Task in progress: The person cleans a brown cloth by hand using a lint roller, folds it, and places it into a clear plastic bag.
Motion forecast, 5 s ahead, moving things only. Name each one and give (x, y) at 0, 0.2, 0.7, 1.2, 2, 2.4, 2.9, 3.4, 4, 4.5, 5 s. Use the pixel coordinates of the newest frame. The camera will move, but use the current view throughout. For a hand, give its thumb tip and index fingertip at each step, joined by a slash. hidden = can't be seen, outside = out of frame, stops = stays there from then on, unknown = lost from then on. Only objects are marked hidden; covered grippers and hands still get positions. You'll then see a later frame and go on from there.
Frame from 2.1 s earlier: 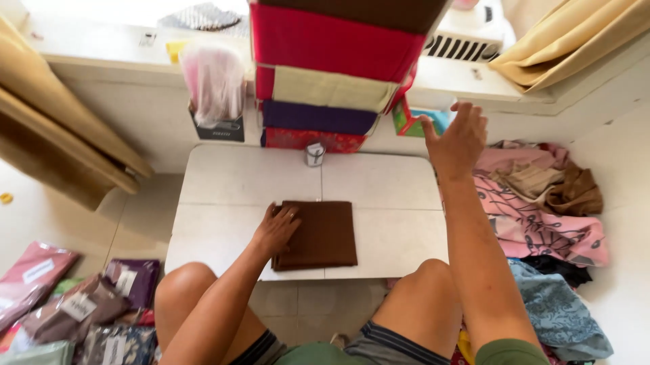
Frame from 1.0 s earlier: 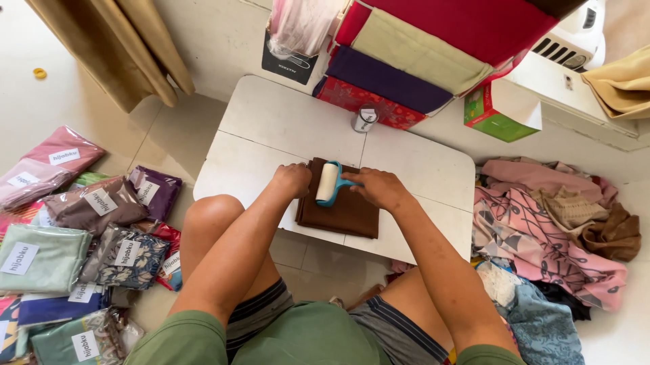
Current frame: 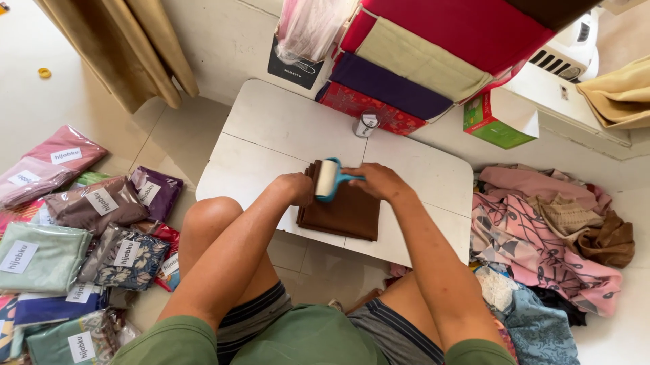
brown folded cloth: (340, 203) (340, 203) (340, 203) (340, 203) (340, 203) (340, 203) (340, 203) (340, 203) (363, 211) (359, 212) (355, 202)
blue-handled lint roller: (337, 179) (328, 175) (398, 194) (345, 215) (399, 224) (533, 119) (514, 124) stops
left hand: (304, 201)/(304, 200) (301, 207)/(309, 201) (303, 213)/(305, 204) (304, 193)/(303, 186) (303, 210)/(316, 179) (294, 212)/(305, 170) (296, 184)/(308, 155) (364, 191)/(363, 166) (372, 191)/(367, 179) (345, 201)/(351, 179) (344, 222)/(351, 194)
right hand: (352, 183)/(340, 172) (341, 177)/(329, 168) (413, 199)/(403, 186) (360, 220)/(350, 209) (415, 232)/(405, 219) (527, 154)/(554, 125) (500, 131)/(548, 129) (378, 197)/(387, 200) (382, 200)/(386, 194) (379, 199)/(379, 187) (350, 211)/(356, 191)

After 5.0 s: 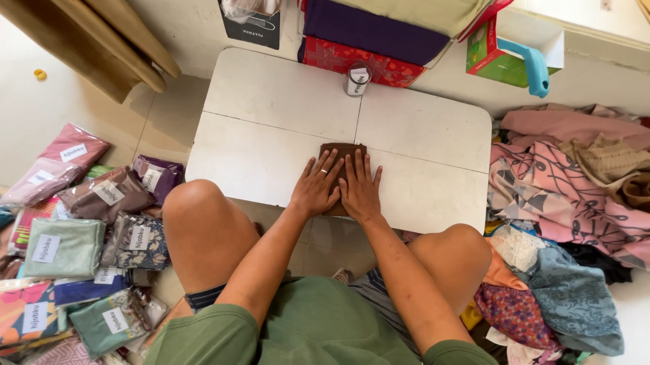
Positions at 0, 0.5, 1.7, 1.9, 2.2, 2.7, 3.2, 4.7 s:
clear plastic bag: hidden hidden hidden hidden outside outside (369, 113) (319, 154)
left hand: (336, 190)/(341, 160) (346, 206)/(332, 159) outside outside outside (320, 34)/(321, 34) (310, 99)/(312, 102) (316, 160)/(313, 132)
right hand: (342, 178)/(347, 156) (325, 198)/(337, 159) (344, 179)/(352, 146) (341, 178)/(346, 145) (348, 174)/(350, 146) (347, 168)/(350, 141) (377, 137)/(382, 140) (327, 162)/(324, 155)

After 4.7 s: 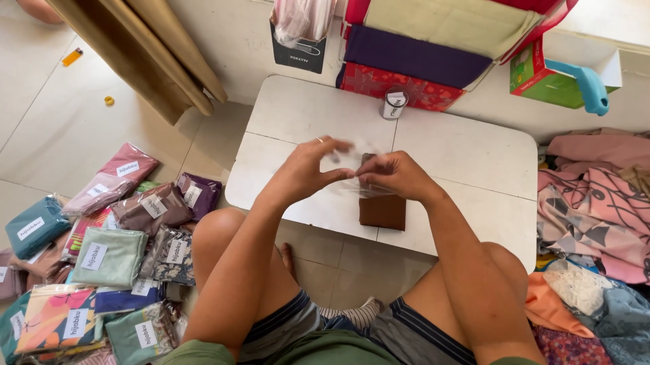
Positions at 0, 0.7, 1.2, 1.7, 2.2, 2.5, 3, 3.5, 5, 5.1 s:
brown folded cloth: (383, 195) (383, 195) (383, 195) (383, 195) (383, 195) (383, 195) (390, 189) (378, 204) (360, 209) (362, 207)
clear plastic bag: (355, 172) (319, 173) (311, 167) (307, 163) (305, 159) (304, 161) (301, 161) (303, 158) (313, 149) (320, 142)
left hand: (353, 176)/(350, 151) (322, 190)/(326, 172) (317, 177)/(322, 164) (327, 181)/(324, 177) (322, 171)/(322, 170) (318, 168)/(317, 169) (316, 170)/(315, 169) (321, 171)/(322, 171) (338, 183)/(334, 173) (339, 174)/(323, 147)
right hand: (361, 181)/(359, 175) (381, 155)/(404, 153) (397, 188)/(411, 183) (340, 207)/(341, 189) (347, 201)/(348, 191) (396, 173)/(426, 165) (394, 177)/(396, 169) (390, 189)/(385, 175) (355, 185)/(360, 186) (356, 183)/(362, 184)

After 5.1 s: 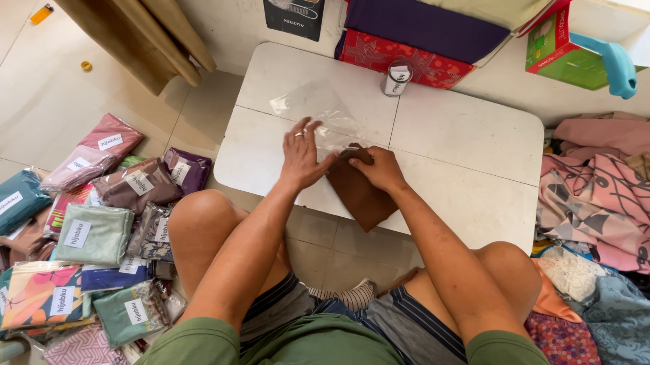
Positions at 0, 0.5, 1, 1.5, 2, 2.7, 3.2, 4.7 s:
brown folded cloth: (361, 189) (363, 181) (373, 185) (370, 185) (371, 183) (367, 191) (365, 189) (366, 182)
clear plastic bag: (317, 117) (315, 119) (321, 136) (314, 131) (312, 136) (329, 121) (333, 121) (358, 127)
left hand: (337, 153)/(320, 123) (329, 149)/(306, 153) (349, 153)/(346, 148) (340, 153)/(335, 144) (351, 162)/(342, 145) (351, 162)/(340, 153) (345, 158)/(337, 151) (342, 173)/(336, 168)
right hand: (354, 162)/(360, 163) (352, 158)/(356, 155) (363, 159)/(368, 159) (359, 154)/(361, 154) (359, 152)/(361, 147) (369, 153)/(372, 150) (369, 171)/(370, 150) (387, 175)/(388, 168)

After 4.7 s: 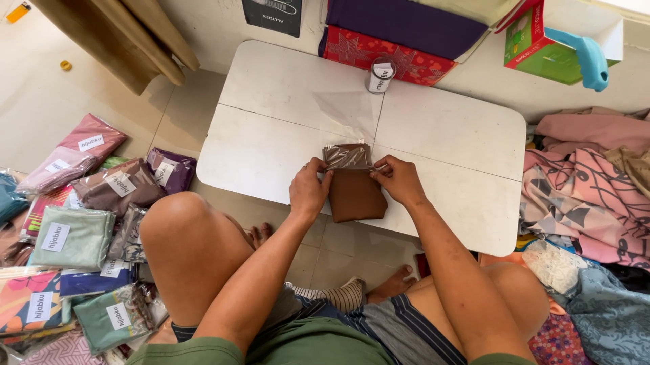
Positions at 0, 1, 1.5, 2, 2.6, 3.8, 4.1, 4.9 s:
brown folded cloth: (353, 184) (360, 177) (369, 173) (378, 176) (369, 180) (354, 158) (355, 157) (356, 150)
clear plastic bag: (345, 129) (351, 126) (391, 131) (375, 124) (349, 149) (312, 137) (314, 136) (322, 133)
left hand: (330, 174)/(324, 169) (330, 164)/(340, 152) (359, 193)/(360, 155) (312, 142)/(331, 136) (346, 160)/(349, 159) (324, 141)/(321, 137) (329, 144)/(318, 136) (341, 150)/(346, 138)
right hand: (375, 177)/(376, 169) (384, 166)/(374, 158) (383, 155)/(383, 155) (399, 160)/(399, 156) (384, 160)/(386, 138) (368, 168)/(376, 153) (371, 166)/(383, 155) (375, 159)/(378, 157)

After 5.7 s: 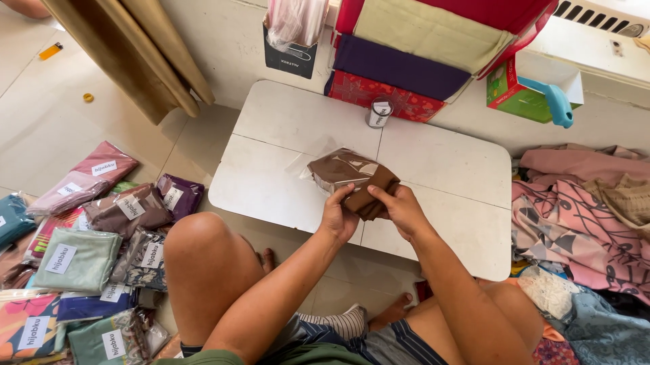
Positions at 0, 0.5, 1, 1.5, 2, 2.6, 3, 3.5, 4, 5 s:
brown folded cloth: (353, 180) (364, 189) (392, 194) (407, 199) (399, 195) (383, 187) (373, 183) (371, 184) (375, 180) (428, 166)
clear plastic bag: (337, 170) (349, 179) (376, 196) (400, 204) (396, 199) (383, 186) (375, 179) (375, 175) (378, 167) (455, 148)
left hand: (350, 183)/(353, 183) (354, 186)/(360, 183) (333, 182)/(316, 193) (392, 195)/(390, 194) (384, 195)/(392, 175) (376, 173)/(376, 177) (366, 158)/(367, 164) (374, 178)/(372, 147) (369, 179)/(368, 164) (360, 183)/(365, 173)
right hand: (367, 186)/(369, 190) (384, 220)/(374, 166) (420, 197)/(407, 178) (431, 198)/(419, 182) (423, 189)/(415, 177) (411, 184)/(408, 174) (385, 180)/(388, 164) (392, 176)/(392, 169) (396, 183)/(396, 166) (479, 163)/(480, 143)

